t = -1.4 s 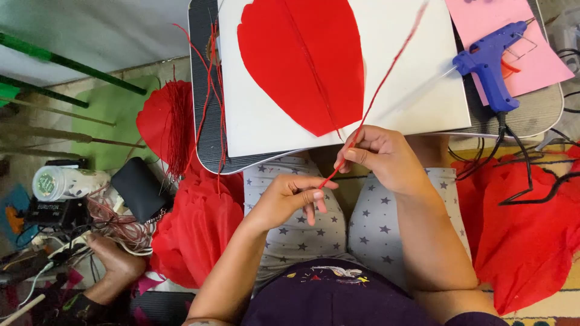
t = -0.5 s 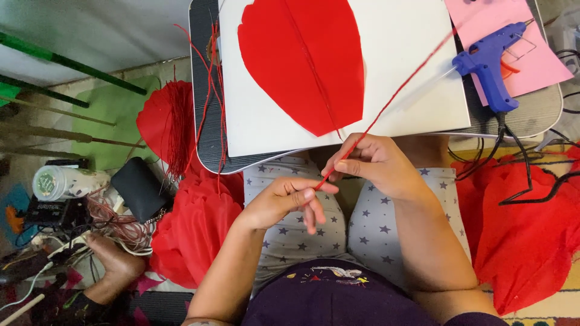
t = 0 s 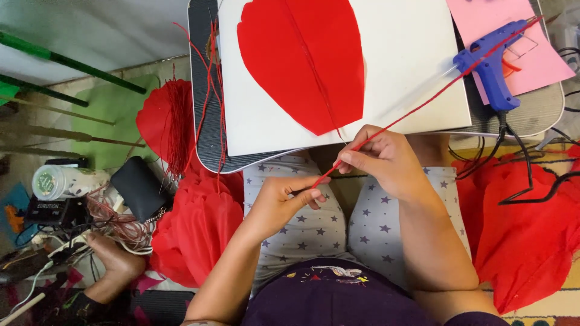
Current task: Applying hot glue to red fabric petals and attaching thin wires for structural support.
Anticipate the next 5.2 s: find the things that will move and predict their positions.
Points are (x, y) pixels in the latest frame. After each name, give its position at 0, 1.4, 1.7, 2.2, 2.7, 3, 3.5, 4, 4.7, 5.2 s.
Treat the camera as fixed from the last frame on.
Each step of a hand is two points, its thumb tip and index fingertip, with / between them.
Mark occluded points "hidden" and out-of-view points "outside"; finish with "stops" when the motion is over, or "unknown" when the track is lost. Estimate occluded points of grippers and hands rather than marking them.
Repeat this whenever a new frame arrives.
thin red-wrapped wire: (422, 104) (421, 104) (434, 114) (410, 102) (401, 95) (317, 177) (321, 184) (319, 180) (304, 129) (270, 83)
left hand: (319, 193)/(326, 178) (322, 182)/(333, 180) (323, 180)/(332, 177) (324, 185)/(335, 182) (293, 168)/(296, 163) (262, 154)/(269, 151) (296, 134)/(296, 124) (301, 116)/(304, 121) (265, 59)/(268, 58) (239, 18)/(244, 20)
right hand: (345, 157)/(348, 156) (338, 163)/(337, 164) (341, 163)/(340, 164) (341, 168)/(339, 165) (401, 118)/(425, 93) (330, 176)/(332, 149) (312, 165)/(305, 162) (311, 165)/(303, 152) (335, 144)/(308, 146) (308, 168)/(301, 173)

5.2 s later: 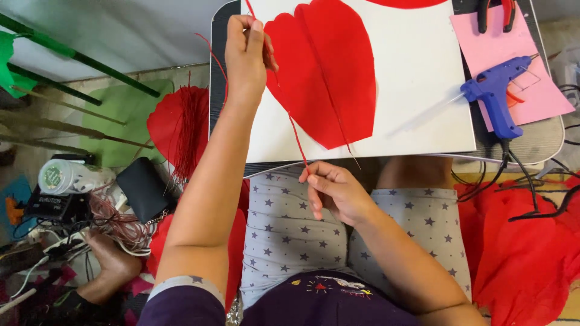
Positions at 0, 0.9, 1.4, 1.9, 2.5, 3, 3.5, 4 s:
left hand: (254, 25)/(258, 26) (290, 111)/(274, 69) (290, 110)/(280, 72) (293, 112)/(281, 71) (291, 108)/(279, 68) (294, 109)/(279, 68) (301, 110)/(280, 67) (301, 112)/(280, 66)
right hand: (311, 176)/(303, 181) (339, 153)/(339, 147) (336, 149)/(336, 145) (334, 148)/(334, 144) (334, 158)/(339, 154) (332, 155)/(334, 155) (332, 158)/(333, 145) (335, 158)/(331, 139)

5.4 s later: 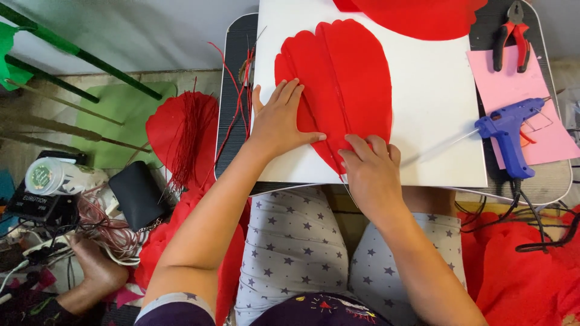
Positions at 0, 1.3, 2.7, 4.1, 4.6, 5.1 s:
left hand: (323, 136)/(303, 88) (321, 133)/(303, 81) (287, 71)/(286, 46) (307, 89)/(287, 50) (307, 90)/(287, 51) (312, 105)/(302, 77)
right hand: (342, 160)/(341, 152) (332, 128)/(319, 111) (321, 117)/(313, 107) (328, 130)/(322, 120) (324, 136)/(320, 123) (323, 137)/(320, 123)

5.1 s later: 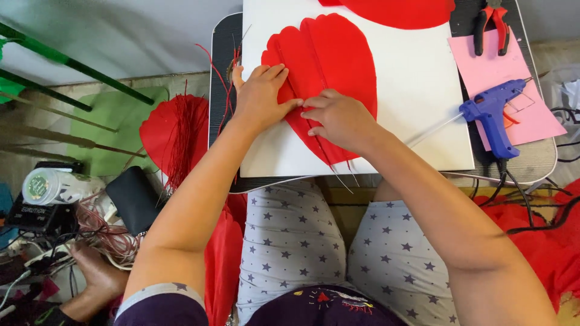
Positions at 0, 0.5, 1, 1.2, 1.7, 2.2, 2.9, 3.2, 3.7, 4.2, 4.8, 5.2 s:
blue hot glue gun: (490, 109) (490, 109) (490, 109) (490, 109) (490, 109) (490, 109) (490, 109) (490, 109) (490, 109) (490, 109) (492, 103) (539, 92)
left hand: (298, 101)/(287, 73) (308, 116)/(288, 71) (312, 118)/(289, 72) (311, 118)/(289, 72) (313, 121)/(289, 72) (312, 119)/(289, 72) (313, 120)/(285, 69) (311, 122)/(285, 70) (311, 125)/(286, 69) stops
right hand: (311, 132)/(308, 118) (329, 144)/(323, 136) (333, 153)/(328, 145) (335, 156)/(332, 149) (336, 159)/(329, 150) (335, 159)/(329, 152) (335, 159)/(328, 149) (335, 160)/(327, 143) (335, 159)/(325, 150) (333, 164)/(325, 151) (492, 130)/(513, 116) (516, 110)/(544, 99)

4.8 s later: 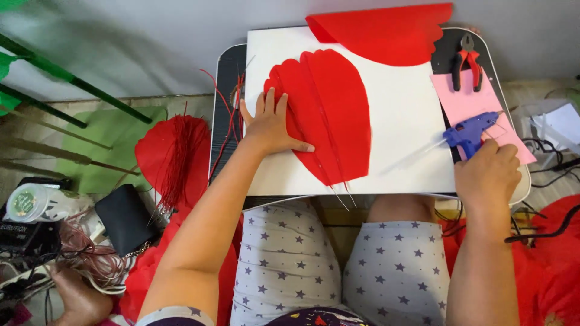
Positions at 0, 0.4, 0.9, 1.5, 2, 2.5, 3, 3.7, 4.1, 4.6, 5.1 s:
blue hot glue gun: (469, 135) (508, 127) (326, 64) (313, 72) (311, 72) (303, 65) (298, 57) (329, 71) (324, 85) (323, 86) (331, 94)
right hand: (470, 158)/(487, 147) (489, 141)/(512, 133) (324, 76)/(329, 80) (312, 87)/(318, 97) (312, 90)/(319, 99) (305, 84)/(312, 91) (300, 73)/(308, 82) (323, 84)/(330, 91) (320, 99)/(325, 110) (319, 102)/(326, 112) (326, 110)/(333, 121)

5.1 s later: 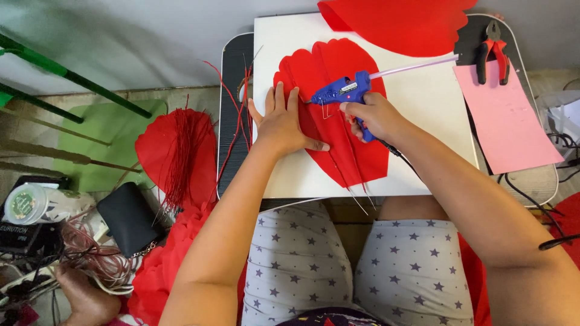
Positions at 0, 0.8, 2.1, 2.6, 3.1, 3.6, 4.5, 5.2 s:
blue hot glue gun: (350, 91) (368, 115) (386, 148) (385, 149) (390, 157) (397, 171) (386, 158) (375, 204)
right hand: (343, 108)/(350, 120) (364, 134)/(372, 144) (385, 165)/(389, 174) (383, 168)/(391, 179) (387, 176)/(400, 197) (394, 189)/(417, 214) (385, 176)/(403, 199) (375, 209)/(387, 203)

